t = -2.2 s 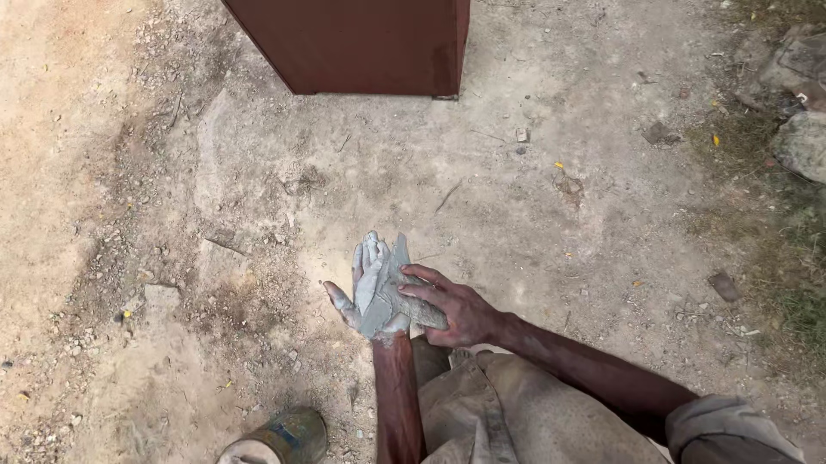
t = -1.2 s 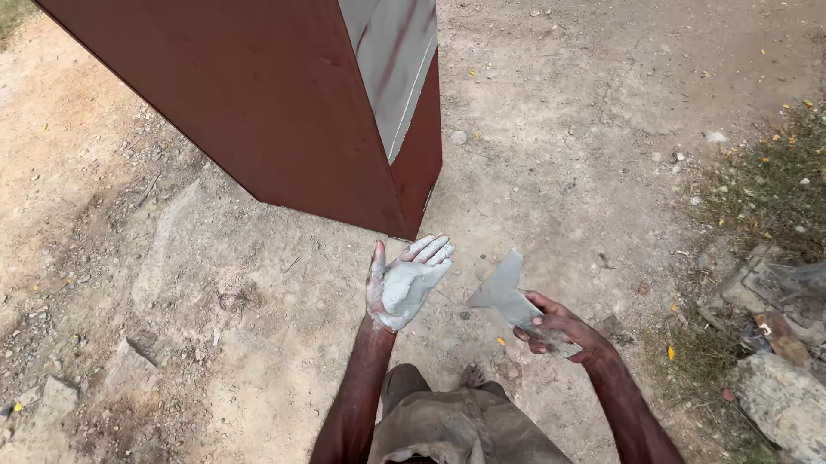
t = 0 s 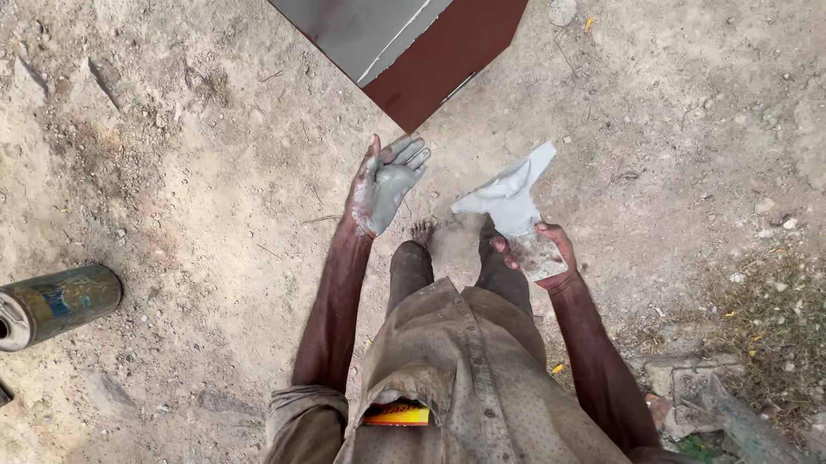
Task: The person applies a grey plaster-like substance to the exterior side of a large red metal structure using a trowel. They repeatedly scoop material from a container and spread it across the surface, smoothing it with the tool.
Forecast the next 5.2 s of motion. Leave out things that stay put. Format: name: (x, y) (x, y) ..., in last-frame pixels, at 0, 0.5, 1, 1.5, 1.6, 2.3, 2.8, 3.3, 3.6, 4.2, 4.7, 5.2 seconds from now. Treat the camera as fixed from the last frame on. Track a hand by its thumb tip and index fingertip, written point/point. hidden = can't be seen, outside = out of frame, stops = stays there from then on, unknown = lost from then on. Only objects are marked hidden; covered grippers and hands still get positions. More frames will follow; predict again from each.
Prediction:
wide flat putty scraper: (516, 214) (584, 79) (561, 28) outside outside outside outside (395, 71) (368, 97) (381, 169) (469, 137) (482, 124)
left hand: (366, 142)/(411, 140) (436, 172)/(457, 175) (448, 129)/(465, 127) (432, 137)/(452, 130) (426, 139)/(445, 132) (415, 145)/(434, 141) (387, 158)/(404, 149) (352, 193)/(366, 179) (344, 202)/(355, 185) (346, 157)/(363, 134) (405, 134)/(434, 110) (446, 130)/(442, 121)
right hand: (539, 225)/(502, 208) (612, 93)/(582, 88) (582, 32)/(563, 25) outside outside outside outside (383, 89)/(405, 53) (349, 115)/(383, 78) (397, 188)/(385, 164) (470, 155)/(467, 126) (502, 124)/(479, 129)

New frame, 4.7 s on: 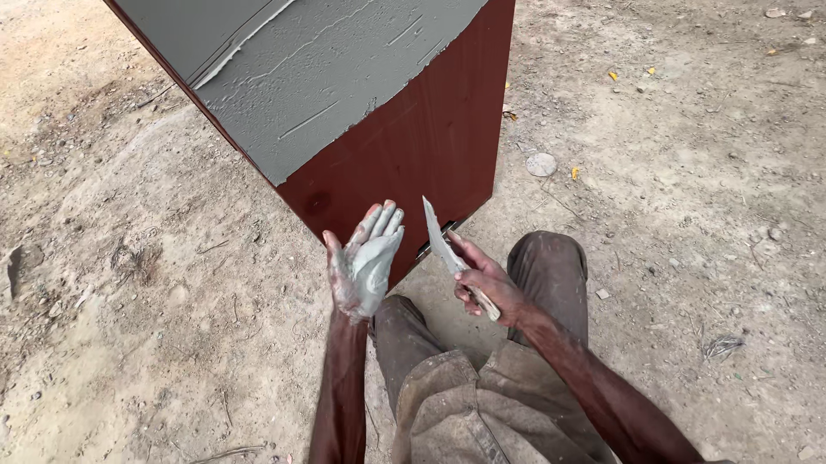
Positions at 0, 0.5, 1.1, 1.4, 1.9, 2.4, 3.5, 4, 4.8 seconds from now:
wide flat putty scraper: (449, 255) (465, 214) (503, 17) (498, 14) (450, 71) (348, 170) (354, 305) (439, 258) outside
left hand: (319, 235)/(379, 206) (415, 263)/(413, 263) (331, 327)/(345, 328) (334, 324)/(349, 325) (325, 361)/(338, 354) (281, 420)/(298, 405) (294, 286)/(339, 245) (376, 192)/(427, 176) (362, 267)/(369, 270)
right hand: (455, 283)/(443, 241) (502, 212)/(461, 222) (495, 24)/(509, 10) (488, 12)/(505, 0) (438, 83)/(457, 70) (328, 179)/(358, 156) (390, 356)/(367, 306) (455, 261)/(434, 244) outside

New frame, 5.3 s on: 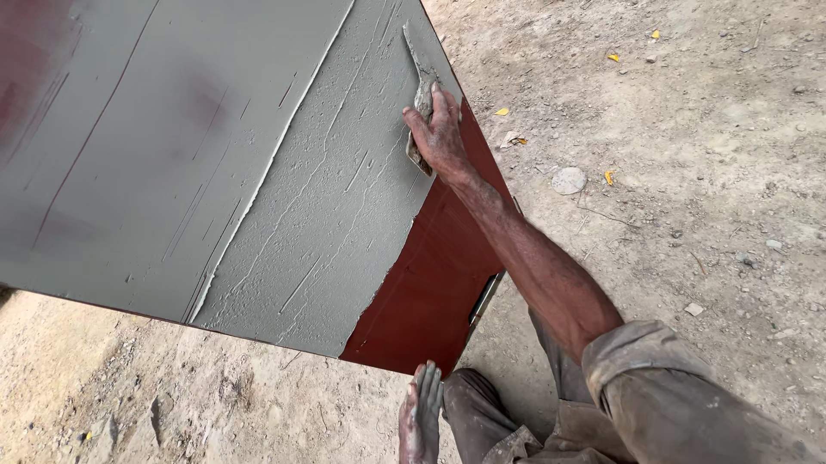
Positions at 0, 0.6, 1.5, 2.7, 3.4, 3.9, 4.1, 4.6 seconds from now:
wide flat putty scraper: (423, 93) (429, 386) (467, 107) outside (308, 176) (204, 458) (304, 448) (437, 391)
left hand: (411, 363)/(423, 350) (346, 370)/(373, 317) (363, 412)/(355, 396) (406, 406)/(397, 399) (360, 405)/(357, 391) (202, 446)/(224, 383) (276, 432)/(288, 393) (290, 443)/(330, 370)
right hand: (410, 111)/(431, 90) (465, 416)/(427, 372) (481, 99)/(474, 100) outside (264, 170)/(301, 154) (210, 451)/(200, 457) outside/(289, 428) (472, 423)/(430, 389)

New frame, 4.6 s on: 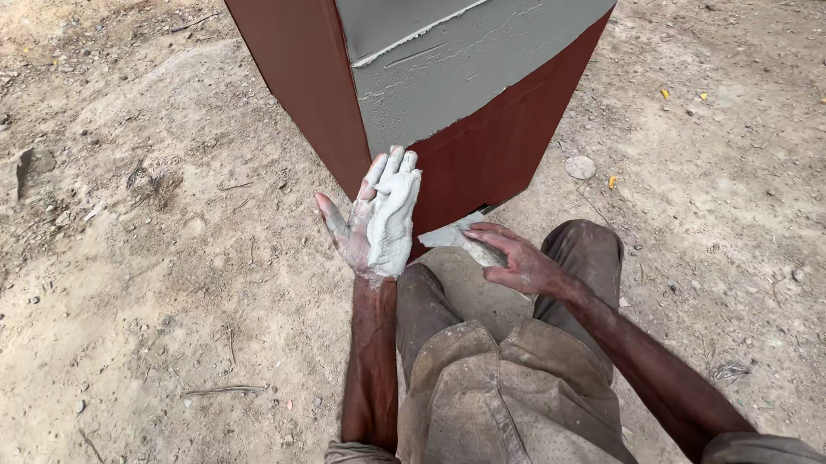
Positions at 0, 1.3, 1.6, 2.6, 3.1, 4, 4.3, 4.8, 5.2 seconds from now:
wide flat putty scraper: (467, 238) (596, 69) (585, 71) (393, 178) (337, 235) (609, 67) outside outside (595, 17)
left hand: (321, 206)/(388, 164) (351, 310)/(360, 311) (351, 311)/(361, 314) (293, 371)/(307, 363) (279, 277)/(298, 258) (310, 258)/(340, 247) (310, 290)/(340, 284) (309, 287)/(336, 279) (312, 285)/(340, 277)
right hand: (484, 277)/(464, 233) (603, 61)/(596, 60) (587, 62)/(591, 55) (372, 178)/(409, 169) (338, 268)/(343, 220) (619, 60)/(609, 69) outside outside outside/(596, 7)

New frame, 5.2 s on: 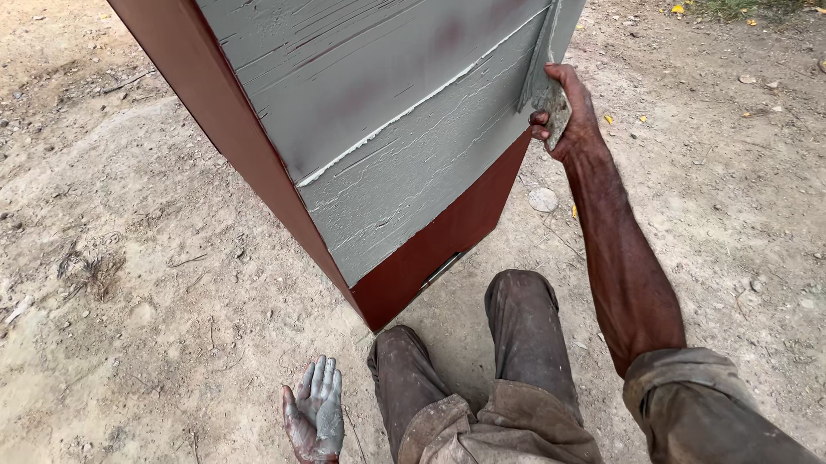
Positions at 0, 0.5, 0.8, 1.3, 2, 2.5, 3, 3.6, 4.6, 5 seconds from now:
wide flat putty scraper: (547, 88) (365, 241) (348, 340) (401, 363) (508, 300) (516, 352) (514, 353) (538, 179) (470, 214) (393, 272)
left hand: (283, 388)/(314, 366) (283, 356)/(311, 332) (244, 361)/(296, 316) (305, 373)/(340, 312) (377, 291)/(435, 272) (496, 277)/(492, 245) (428, 264)/(479, 264) (349, 389)/(363, 379) (322, 424)/(344, 411) outside
right hand: (552, 68)/(546, 76) (357, 254)/(362, 216) (385, 343)/(338, 341) (439, 403)/(405, 354) (517, 311)/(497, 295) (545, 332)/(503, 345) (542, 337)/(511, 358) (544, 173)/(535, 173) (466, 218)/(474, 202) (381, 279)/(400, 262)

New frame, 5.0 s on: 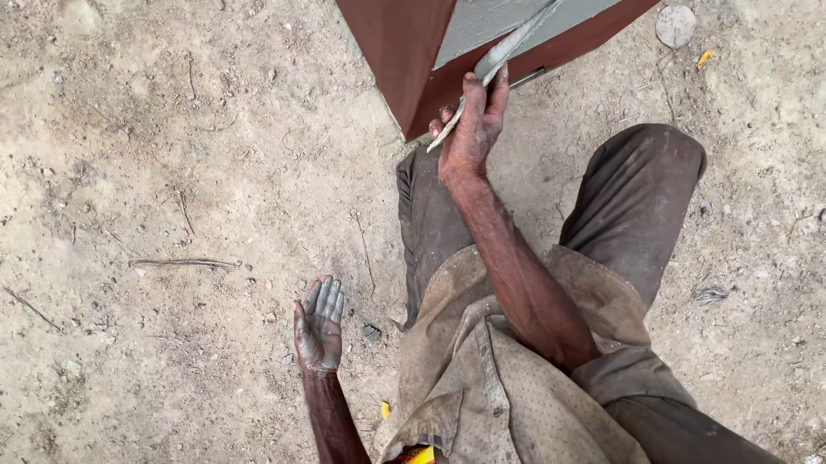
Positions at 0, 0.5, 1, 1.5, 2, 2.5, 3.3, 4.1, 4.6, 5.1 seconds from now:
wide flat putty scraper: (488, 71) (400, 111) (440, 229) (577, 199) (725, 48) (698, 19) (575, 43) (412, 113) (432, 176) (434, 236)
left hand: (295, 302)/(318, 280) (290, 259)/(310, 232) (360, 180)/(424, 137) (536, 167)/(539, 148) (433, 170)/(430, 156) (371, 233)/(373, 228) (357, 261)/(365, 252) (319, 327)/(334, 309) (322, 204)/(340, 176) (330, 241)/(343, 193)
right hand: (471, 76)/(498, 57) (368, 123)/(424, 96) (465, 279)/(455, 219) (595, 218)/(564, 181) (740, 60)/(715, 50) outside (564, 49)/(578, 35) (386, 119)/(426, 104) (432, 219)/(440, 160) (430, 269)/(441, 190)

